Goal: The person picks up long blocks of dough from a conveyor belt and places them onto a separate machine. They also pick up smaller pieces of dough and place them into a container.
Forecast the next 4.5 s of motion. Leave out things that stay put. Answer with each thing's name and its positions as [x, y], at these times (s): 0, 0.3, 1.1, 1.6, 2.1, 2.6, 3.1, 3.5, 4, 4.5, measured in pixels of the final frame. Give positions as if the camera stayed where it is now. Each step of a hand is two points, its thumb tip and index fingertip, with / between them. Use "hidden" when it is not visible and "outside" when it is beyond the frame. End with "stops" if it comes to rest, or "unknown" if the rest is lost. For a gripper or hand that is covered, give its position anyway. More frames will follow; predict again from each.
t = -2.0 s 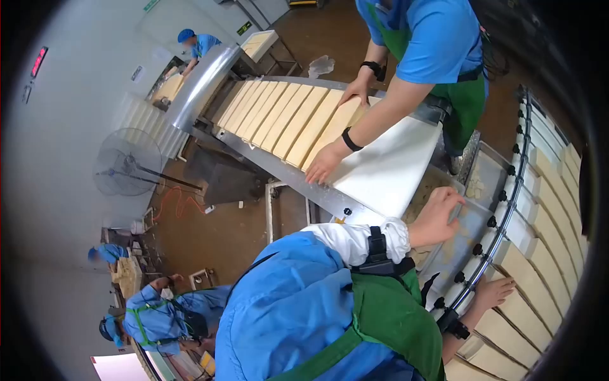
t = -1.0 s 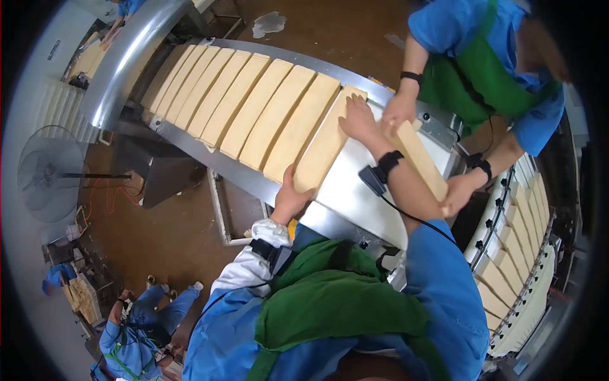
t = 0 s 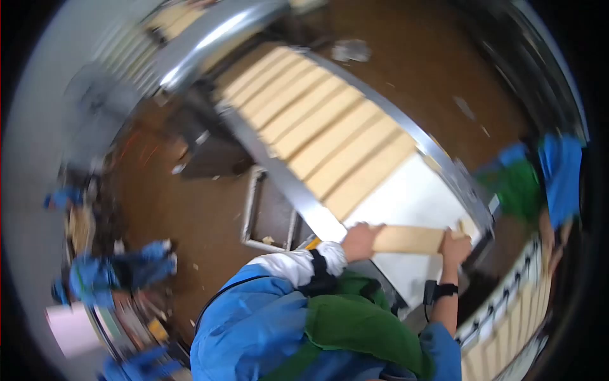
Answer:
long dough block: [409, 239] [422, 254] [490, 322] [489, 329] [486, 356] stops
short dough block: hidden hidden hidden hidden [488, 334] outside outside outside outside hidden
left hand: [372, 250]/[383, 223] [379, 255]/[394, 228] [486, 326]/[504, 307] [495, 312]/[496, 299] [486, 329]/[488, 325] outside [413, 380]/[421, 376] [417, 380]/[423, 378] outside [435, 351]/[449, 327]
right hand: [446, 229]/[465, 237] [426, 275]/[449, 251] [485, 336]/[492, 329] [486, 335]/[485, 337] [487, 342]/[494, 338] outside outside outside outside outside

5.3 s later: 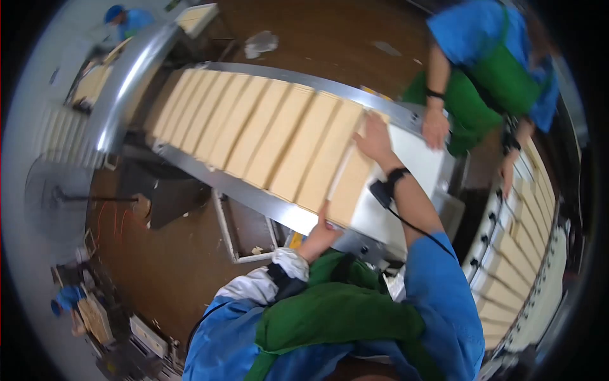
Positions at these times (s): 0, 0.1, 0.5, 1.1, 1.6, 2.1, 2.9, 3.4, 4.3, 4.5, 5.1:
long dough block: [352, 176] [351, 175] [357, 174] [410, 213] [458, 323] [437, 346] [442, 343] [458, 344] stops
short dough block: hidden hidden hidden hidden hidden hidden hidden [444, 348] [463, 323] [465, 321] hidden
left hand: [342, 235]/[325, 205] [348, 230]/[330, 199] [354, 223]/[337, 198] [365, 219]/[368, 191] [431, 324]/[448, 301] [428, 364]/[432, 345] [432, 345]/[435, 330] [430, 347]/[442, 336] [465, 289]/[474, 264] [453, 282]/[459, 260] [351, 233]/[330, 211]
right hand: [355, 135]/[367, 114] [355, 138]/[367, 116] [369, 128]/[383, 115] [430, 218]/[436, 206] [464, 339]/[478, 327] [446, 349]/[454, 336] [436, 349]/[444, 347] [431, 355]/[454, 343] [453, 317]/[473, 321] [455, 317]/[474, 323] [414, 194]/[420, 173]

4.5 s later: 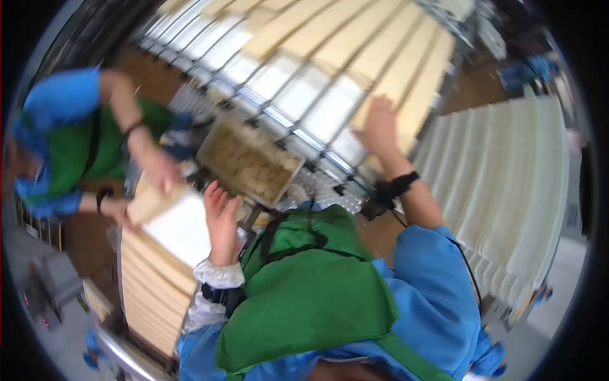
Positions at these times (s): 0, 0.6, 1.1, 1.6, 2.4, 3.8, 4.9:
long dough block: hidden [161, 245] [173, 238] [177, 216] [221, 158] [330, 113] [344, 90]
left hand: [237, 199]/[216, 181] [207, 269]/[194, 275] [192, 274]/[186, 266] [193, 263]/[173, 255] [206, 205]/[183, 188] [311, 157]/[286, 134] [227, 179]/[208, 158]
right hand: [356, 129]/[378, 97] [166, 219]/[150, 211] [145, 226]/[134, 217] [145, 198]/[139, 180] [254, 124]/[236, 100] [333, 117]/[347, 106] [351, 153]/[361, 118]

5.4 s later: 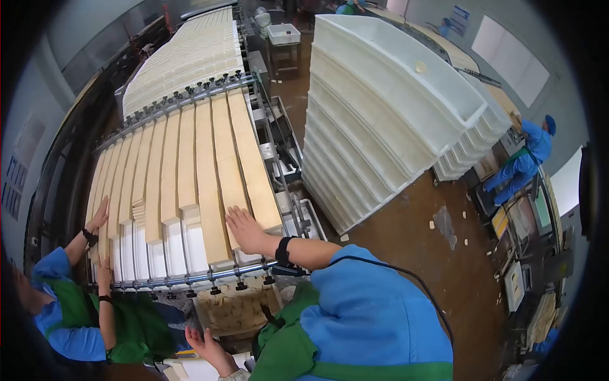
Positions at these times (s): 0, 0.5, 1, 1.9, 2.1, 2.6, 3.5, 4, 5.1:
long dough block: hidden hidden outside outside outside [180, 332] [164, 267] [153, 251] [161, 239]
left hand: [205, 330]/[186, 325] [217, 361]/[200, 360] outside outside outside [208, 358]/[188, 361] [173, 302]/[168, 305] [167, 316]/[160, 316] outside
right hand: [240, 238]/[227, 214] [230, 243]/[211, 221] outside outside [204, 370]/[185, 362] [178, 296]/[159, 294] [171, 277]/[169, 268] [160, 284]/[141, 258] [160, 367]/[143, 368]

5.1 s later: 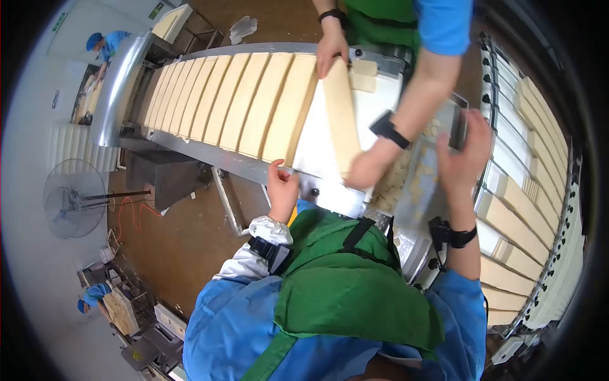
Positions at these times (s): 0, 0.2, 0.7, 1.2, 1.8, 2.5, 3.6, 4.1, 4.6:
long dough block: [290, 110] [293, 110] [299, 112] [329, 118] [433, 190] [485, 240] [505, 253] stops
small dough piece: hidden hidden hidden hidden hidden hidden [458, 202] [394, 194] hidden
left hand: [296, 176]/[284, 161] [286, 169]/[267, 150] [290, 168]/[279, 148] [301, 165]/[293, 134] [377, 185]/[387, 152] [473, 229]/[475, 205] [454, 202]/[463, 172] [391, 201]/[399, 178] [295, 171]/[275, 151]
right hand: [448, 132]/[466, 111] [325, 115]/[327, 93] [297, 80]/[308, 64] [345, 83]/[370, 75] [454, 212]/[472, 195] [501, 228]/[499, 243] [470, 236]/[475, 225] [472, 237]/[478, 221] [378, 157]/[375, 138]

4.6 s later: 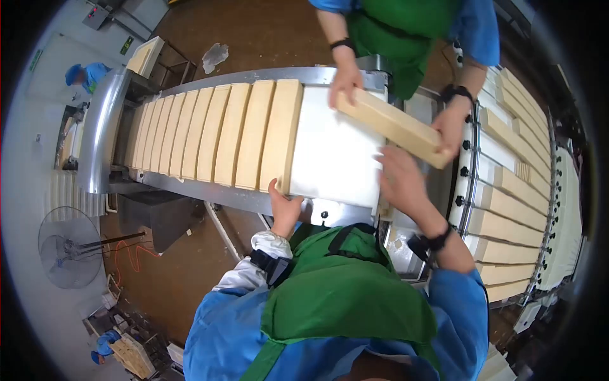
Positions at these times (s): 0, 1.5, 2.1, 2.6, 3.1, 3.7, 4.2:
long dough block: [282, 135] [340, 162] [450, 278] [440, 305] [449, 304] [466, 302] [466, 302]
short dough block: hidden hidden hidden hidden hidden [447, 307] [474, 274]
left hand: [301, 197]/[277, 180] [303, 187]/[297, 156] [425, 290]/[440, 261] [426, 328]/[432, 305] [428, 315]/[431, 293] [437, 310]/[442, 294] [468, 279]/[471, 261]
right hand: [382, 173]/[378, 157] [373, 165]/[374, 146] [468, 294]/[484, 277] [459, 305]/[470, 288] [446, 315]/[451, 314] [454, 313]/[465, 307] [476, 276]/[487, 272]

